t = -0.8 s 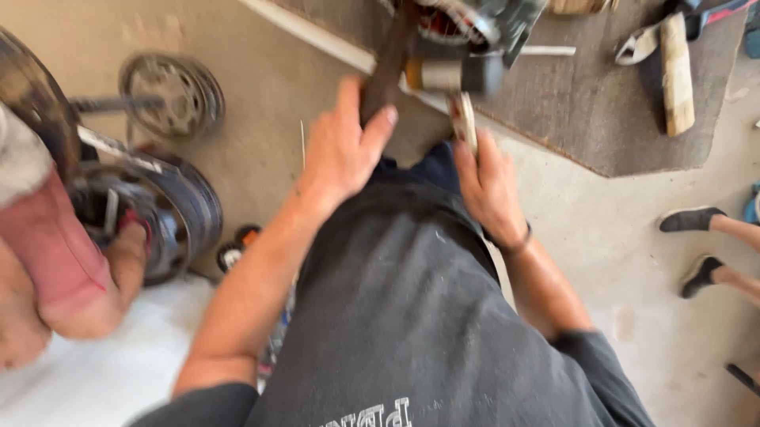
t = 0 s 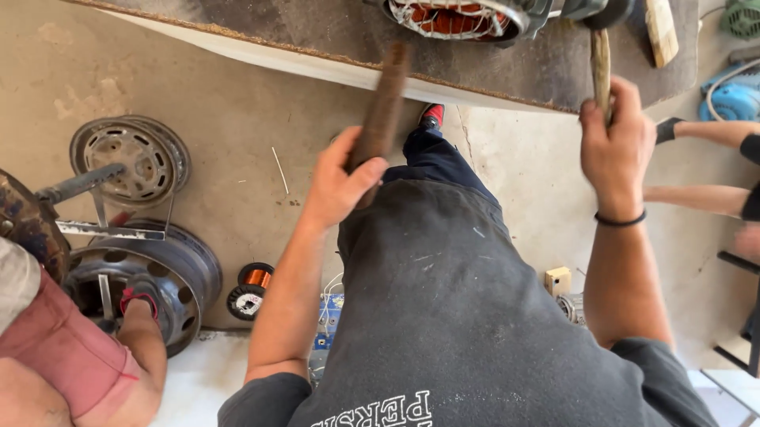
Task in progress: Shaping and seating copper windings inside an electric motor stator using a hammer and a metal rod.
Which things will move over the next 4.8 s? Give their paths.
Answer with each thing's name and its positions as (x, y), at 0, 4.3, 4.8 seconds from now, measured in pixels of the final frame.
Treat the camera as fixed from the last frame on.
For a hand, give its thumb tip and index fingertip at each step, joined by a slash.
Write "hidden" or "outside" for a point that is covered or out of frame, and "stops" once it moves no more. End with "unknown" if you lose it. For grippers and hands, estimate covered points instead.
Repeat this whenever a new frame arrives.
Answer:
rusty metal rod: (379, 121) (489, 98) (489, 84)
left hand: (383, 162)/(379, 141) (462, 124)/(502, 131) (472, 121)/(501, 124)

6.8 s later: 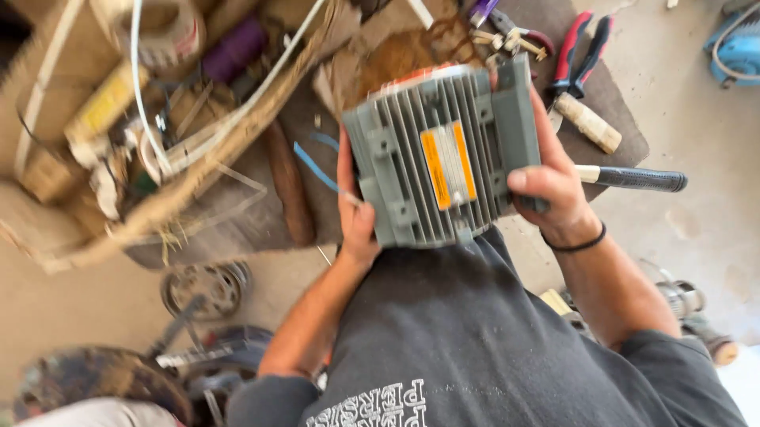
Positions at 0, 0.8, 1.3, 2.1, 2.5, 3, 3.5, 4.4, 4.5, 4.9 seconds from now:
rusty metal rod: (289, 184) (289, 184) (289, 184) (285, 187) (389, 284) (441, 245) (437, 239) (438, 242) (439, 241) (445, 236)
yellow-tipped mallet: (600, 176) (600, 176) (600, 176) (600, 176) (600, 176) (571, 174) (584, 216) (673, 210) (653, 123) (553, 177)
grey finned motor stator: (437, 154) (395, 106) (440, 179) stops
left hand: (367, 209)/(343, 131) (453, 158)/(433, 115) (466, 170)/(456, 138) (292, 230)/(271, 206) (385, 308)/(380, 276) (448, 271)/(434, 233) (461, 284)/(430, 227) (460, 275)/(456, 257) (462, 278)/(457, 254) (466, 268)/(457, 246)
right hand: (512, 181)/(509, 75) (502, 95)/(482, 61) (553, 164)/(541, 154) (514, 284)/(515, 267) (558, 232)/(561, 212) (534, 190)/(543, 168) (583, 237)/(566, 230) (641, 253)/(636, 233) (651, 247)/(645, 225) (547, 229)/(556, 202)

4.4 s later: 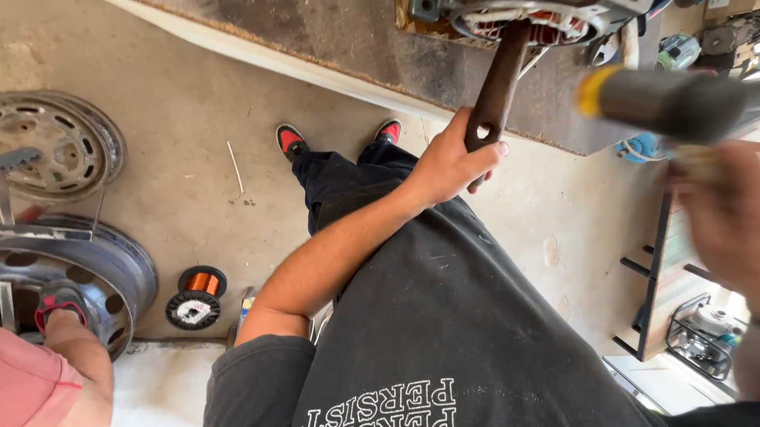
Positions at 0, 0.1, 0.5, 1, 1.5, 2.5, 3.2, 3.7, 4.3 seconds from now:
rusty metal rod: (496, 95) (498, 94) (499, 96) (513, 93) (492, 81) (490, 79) (488, 91) (477, 95) outside
yellow-tipped mallet: (701, 160) (722, 67) (605, 95) (637, 103) (622, 158) (571, 160) (723, 149) (605, 125) (625, 105)
left hand: (502, 146)/(491, 134) (502, 151)/(493, 132) (505, 144)/(490, 127) (504, 157)/(498, 138) (485, 132)/(473, 115) (495, 131)/(474, 105) (518, 138)/(478, 108) (491, 151)/(467, 124) (353, 35)/outside
right hand: (680, 181)/(691, 156) (680, 184)/(690, 157) (606, 129)/(621, 107) (629, 125)/(629, 126) (615, 176)/(621, 176) (562, 167)/(550, 171) (721, 155)/(685, 138) (585, 130)/(566, 147) (599, 114)/(612, 91)

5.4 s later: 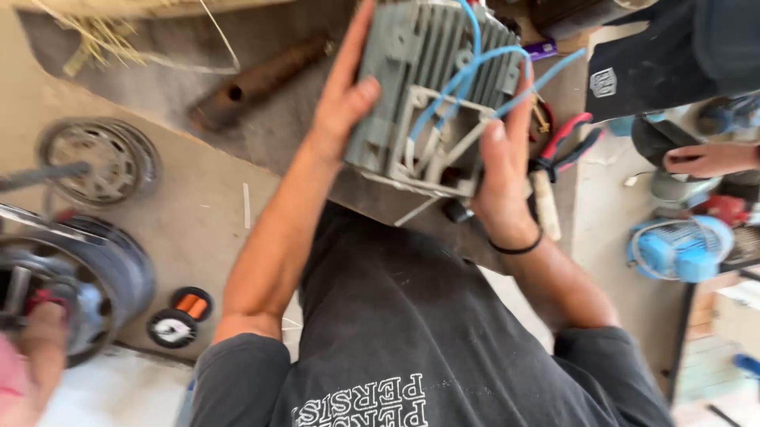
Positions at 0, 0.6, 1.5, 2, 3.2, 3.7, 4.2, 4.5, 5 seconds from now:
rusty metal rod: (259, 83) (259, 83) (259, 83) (259, 83) (394, 234) (401, 228) (397, 217) (399, 223) (408, 230)
yellow-tipped mallet: (465, 211) (465, 211) (465, 211) (465, 211) (517, 307) (505, 295) (449, 270) (466, 285) (474, 304)
grey finned motor stator: (433, 95) (383, 93) (459, 134) (438, 166) stops
left hand: (372, 88)/(366, 9) (394, 108)/outside (444, 207)/(465, 178) (249, 121)/(217, 87) (382, 278)/(402, 246) (405, 258)/(408, 242) (403, 253)/(400, 242) (401, 254)/(396, 243) (402, 266)/(402, 247)
right hand: (495, 126)/(527, 64) (480, 141)/(441, 116) (535, 188)/(517, 161) (480, 247)/(497, 222) (484, 248)/(508, 239) (507, 275)/(507, 274) (479, 267)/(477, 249) (473, 277)/(479, 276) (507, 278)/(499, 272)

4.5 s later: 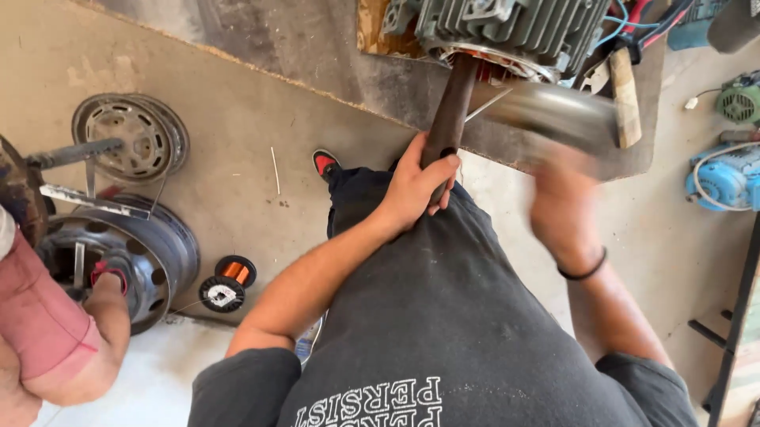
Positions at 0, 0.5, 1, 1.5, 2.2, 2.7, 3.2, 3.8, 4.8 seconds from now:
rusty metal rod: (450, 121) (462, 128) (445, 115) (450, 114) (437, 124) (297, 27) outside outside hidden
yellow-tipped mallet: (558, 148) (595, 155) (683, 218) (635, 198) (543, 173) (575, 144) (647, 53) stops
grey finned motor stator: (499, 33) (499, 33) (499, 33) (499, 33) (499, 33) (499, 33) outside outside outside
left hand: (455, 158)/(447, 150) (457, 170)/(453, 155) (451, 151)/(447, 142) (454, 153)/(449, 144) (430, 170)/(435, 147) (309, 66)/(279, 27) outside outside outside
right hand: (537, 185)/(544, 183) (588, 167)/(574, 168) (712, 204)/(726, 191) (586, 182)/(565, 191) (543, 189)/(547, 195) (558, 151)/(575, 138) outside outside outside

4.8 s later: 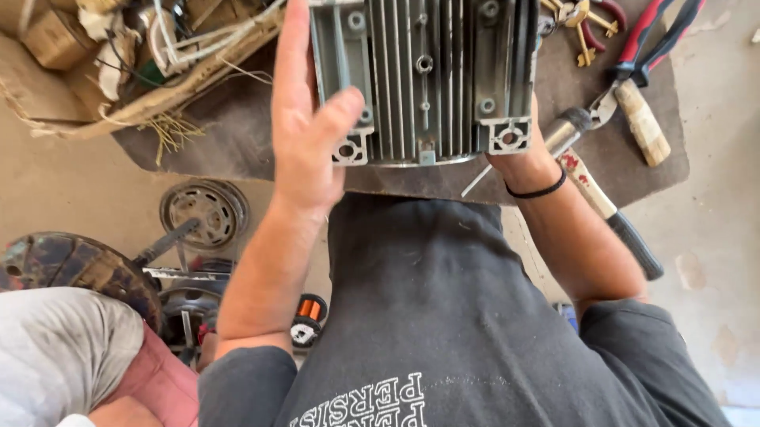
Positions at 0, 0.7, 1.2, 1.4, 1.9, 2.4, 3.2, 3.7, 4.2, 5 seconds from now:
rusty metal rod: hidden hidden hidden hidden (332, 207) (427, 210) (421, 206) (415, 194) (413, 194) (421, 202)
yellow-tipped mallet: (594, 196) (581, 174) (594, 207) (597, 208) (580, 205) (551, 237) (620, 219) (544, 220) (473, 215) (553, 219)
grey finned motor stator: (425, 71) (452, 103) stops
left hand: (355, 95)/(297, 2) (277, 126)/(232, 92) unknown
right hand: (481, 63)/(465, 43) (580, 174)/(589, 153) (574, 187)/(586, 152) (571, 181)/(586, 152) (576, 198)/(600, 185) (557, 228)/(576, 211) (639, 192)/(620, 176) (555, 212)/(562, 219) (504, 201)/(522, 189) (586, 223)/(586, 201)

